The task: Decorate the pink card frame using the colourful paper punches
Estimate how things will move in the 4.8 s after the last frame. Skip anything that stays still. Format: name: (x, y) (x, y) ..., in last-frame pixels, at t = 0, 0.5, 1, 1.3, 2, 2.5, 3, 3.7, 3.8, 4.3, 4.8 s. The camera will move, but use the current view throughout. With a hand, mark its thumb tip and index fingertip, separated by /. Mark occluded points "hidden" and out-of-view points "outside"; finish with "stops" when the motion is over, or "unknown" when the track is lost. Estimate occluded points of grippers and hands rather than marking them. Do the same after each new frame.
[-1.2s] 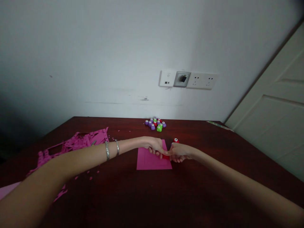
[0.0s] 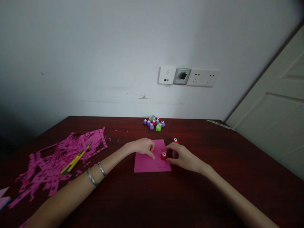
small pink card: (152, 161) (152, 161) (153, 157) (154, 155) (154, 154) (153, 154) (153, 154) (152, 153) (152, 154) (153, 156) (154, 158)
red paper punch: (164, 156) (165, 155) (164, 155) (165, 152) (166, 152) (165, 153) (165, 154) (170, 152) (172, 152) (177, 155) (177, 155)
left hand: (155, 160)/(151, 153) (155, 160)/(152, 153) (154, 147)/(151, 144) (157, 146)/(154, 146) (154, 150)/(153, 148) (153, 150)/(152, 148) (152, 150)/(152, 149) (151, 149)/(151, 147) (152, 149)/(151, 148) (154, 152)/(151, 151) (154, 154)/(150, 147)
right hand: (167, 160)/(164, 152) (168, 159)/(166, 156) (168, 159)/(166, 156) (168, 157)/(166, 153) (168, 156)/(168, 153) (168, 158)/(167, 154) (169, 159)/(169, 156) (172, 156)/(173, 154) (174, 156)/(175, 154) (180, 159)/(178, 156) (181, 153)/(183, 154)

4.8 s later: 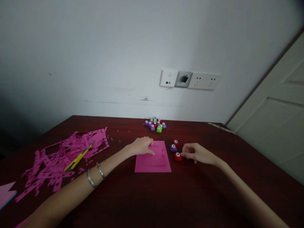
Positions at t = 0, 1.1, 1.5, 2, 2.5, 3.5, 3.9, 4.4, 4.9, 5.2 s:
purple paper punch: (152, 127) (152, 127) (153, 128) (154, 128) (157, 133) (165, 146) (166, 146) (167, 148) (173, 147) (172, 149)
left hand: (155, 155)/(151, 147) (154, 131)/(152, 127) (154, 130)/(153, 128) (155, 130)/(152, 131) (157, 137)/(156, 132) (164, 149)/(165, 143) (167, 151)/(165, 144) (168, 153)/(166, 146) (158, 145)/(157, 146) (149, 154)/(148, 148)
right hand: (181, 154)/(184, 156) (187, 144)/(194, 151) (187, 144)/(194, 151) (187, 144)/(193, 151) (186, 145)/(193, 151) (167, 149)/(165, 145) (166, 149)/(164, 146) (166, 150)/(166, 148) (173, 149)/(172, 147) (173, 152)/(173, 150)

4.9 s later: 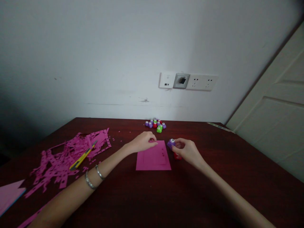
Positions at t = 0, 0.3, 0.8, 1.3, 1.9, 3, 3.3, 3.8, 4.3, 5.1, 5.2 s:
small pink card: (155, 155) (155, 155) (153, 154) (153, 149) (154, 148) (153, 148) (153, 148) (153, 151) (153, 155) (151, 158) (151, 158)
purple paper punch: (171, 144) (171, 146) (170, 149) (170, 149) (169, 149) (167, 151) (166, 153) (164, 156) (164, 159) stops
left hand: (158, 144)/(157, 144) (149, 153)/(148, 147) (149, 151)/(148, 148) (149, 143)/(148, 143) (148, 142)/(148, 143) (148, 142)/(148, 143) (147, 143)/(148, 143) (148, 145)/(148, 145) (150, 150)/(147, 149) (154, 163)/(155, 152) (154, 163)/(155, 152)
right hand: (172, 148)/(172, 146) (172, 151)/(173, 149) (170, 152)/(171, 153) (171, 153)/(171, 150) (170, 153)/(170, 152) (169, 156)/(168, 155) (169, 156)/(166, 154) (168, 159)/(163, 157) stops

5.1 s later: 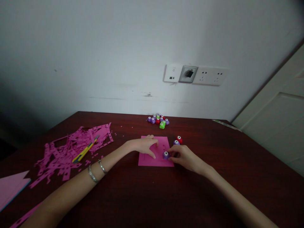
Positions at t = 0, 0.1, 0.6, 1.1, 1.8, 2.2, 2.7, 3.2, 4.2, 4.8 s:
purple paper punch: (166, 155) (165, 155) (166, 155) (166, 155) (167, 157) (166, 157) (166, 157) (166, 156) (175, 156) (178, 160)
left hand: (157, 159)/(157, 148) (156, 159)/(157, 148) (160, 147)/(157, 145) (165, 143)/(159, 149) (171, 155)/(161, 160) (171, 155)/(160, 160) (172, 155)/(161, 159) (160, 148)/(157, 147) (160, 152)/(157, 149) (160, 152)/(157, 149)
right hand: (170, 158)/(166, 156) (170, 158)/(166, 156) (170, 153)/(171, 153) (164, 151)/(175, 165) (165, 154)/(174, 165) (161, 155)/(171, 162) (163, 153)/(174, 163) (168, 154)/(172, 155) (177, 159)/(175, 157) (182, 160)/(182, 159)

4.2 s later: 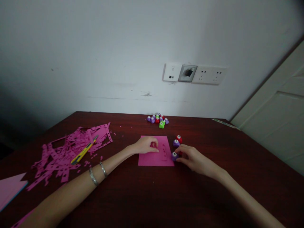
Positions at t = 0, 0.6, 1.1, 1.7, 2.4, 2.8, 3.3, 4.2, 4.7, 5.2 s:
purple paper punch: (175, 156) (179, 162) (185, 158) stops
purple paper punch: (149, 119) (149, 119) (149, 119) (149, 119) (147, 119) (150, 124) (160, 138) (164, 151) (174, 160) (176, 161)
left hand: (160, 152)/(157, 148) (160, 152)/(157, 149) (159, 153)/(157, 150) (149, 121)/(147, 121) (148, 121)/(145, 122) (149, 128)/(148, 127) (158, 142)/(159, 138) (159, 155)/(166, 152) (151, 146)/(152, 141) (151, 148)/(149, 144)
right hand: (178, 158)/(175, 157) (183, 159)/(183, 158) (189, 144)/(193, 152) (190, 144)/(195, 151) (191, 143)/(197, 151) (173, 165)/(178, 173) (176, 153)/(179, 161) (167, 157)/(167, 155) (175, 163)/(182, 169) (176, 165)/(182, 171)

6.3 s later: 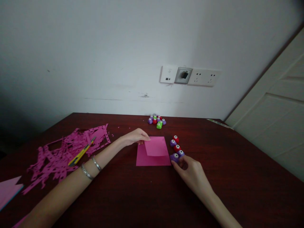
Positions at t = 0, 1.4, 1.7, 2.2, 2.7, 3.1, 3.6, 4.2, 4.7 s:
small pink card: (156, 146) (157, 149) (157, 150) (157, 151) (155, 152) stops
purple paper punch: (175, 158) (172, 159) (170, 160) (167, 159) stops
left hand: (151, 140)/(150, 142) (152, 142)/(151, 144) (152, 143)/(152, 145) (153, 144)/(152, 145) (152, 144)/(152, 146) (152, 145)/(152, 146) (154, 143)/(153, 140) (159, 146)/(157, 148) (168, 150)/(161, 158)
right hand: (174, 161)/(180, 168) (172, 163)/(177, 169) (170, 163)/(175, 169) (168, 162)/(173, 167) (166, 164)/(172, 167) (168, 164)/(171, 166) (170, 161)/(174, 165) (170, 153)/(178, 162) (164, 154)/(175, 164)

